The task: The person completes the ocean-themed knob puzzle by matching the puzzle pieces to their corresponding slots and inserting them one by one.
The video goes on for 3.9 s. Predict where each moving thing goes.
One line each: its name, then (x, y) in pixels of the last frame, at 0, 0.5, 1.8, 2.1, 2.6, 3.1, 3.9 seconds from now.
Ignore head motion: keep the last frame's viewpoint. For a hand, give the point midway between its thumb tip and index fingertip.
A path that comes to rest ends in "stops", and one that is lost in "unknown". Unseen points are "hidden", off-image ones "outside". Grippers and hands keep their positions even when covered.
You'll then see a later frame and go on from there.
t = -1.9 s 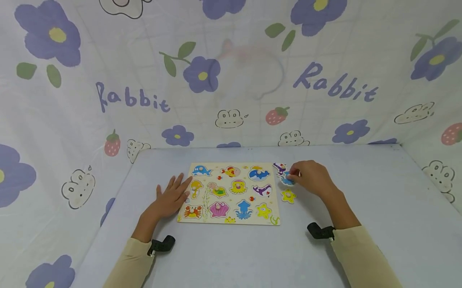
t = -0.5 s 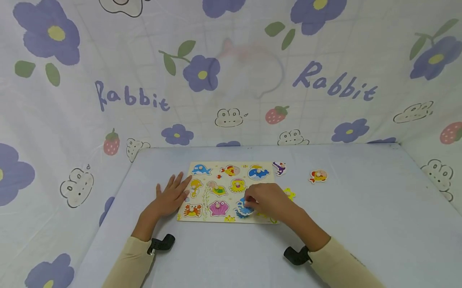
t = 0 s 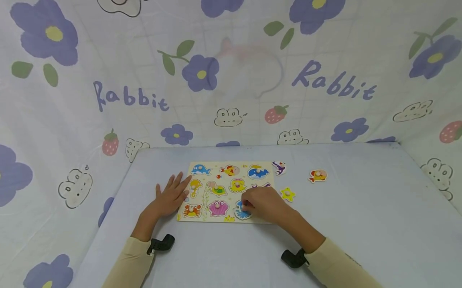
right hand: (246, 203) (245, 203) (245, 203) (248, 194) (278, 172) (305, 167) (313, 172)

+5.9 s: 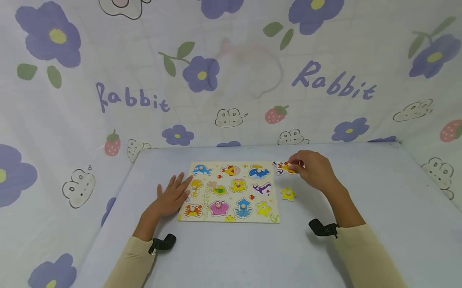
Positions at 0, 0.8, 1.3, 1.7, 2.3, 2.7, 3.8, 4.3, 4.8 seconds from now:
red and yellow fish puzzle piece: (288, 168) (237, 171) (229, 171) stops
right hand: (286, 164) (243, 167) (235, 166) (233, 167) (233, 168) (238, 165) (285, 186) stops

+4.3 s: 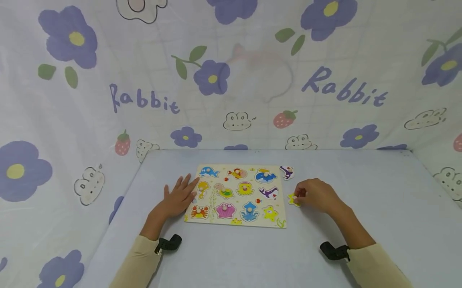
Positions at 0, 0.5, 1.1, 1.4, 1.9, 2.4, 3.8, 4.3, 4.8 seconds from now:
yellow starfish puzzle piece: (295, 199) (293, 198) (278, 204) (273, 210) (271, 213) stops
right hand: (293, 195) (292, 194) (279, 199) (274, 205) (271, 207) (270, 208) (270, 208) (270, 209) (275, 194)

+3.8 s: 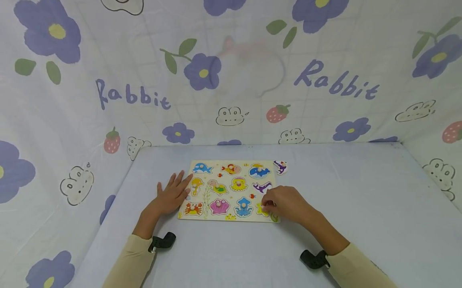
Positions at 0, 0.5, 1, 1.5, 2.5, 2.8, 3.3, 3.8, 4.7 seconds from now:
purple whale puzzle piece: (280, 167) (280, 167) (280, 167) (280, 167) (280, 168) (281, 168) (283, 170) (282, 171) (266, 183)
right hand: (264, 203) (264, 205) (269, 190) (278, 157) (282, 163) (282, 164) (285, 165) (283, 168) (271, 181)

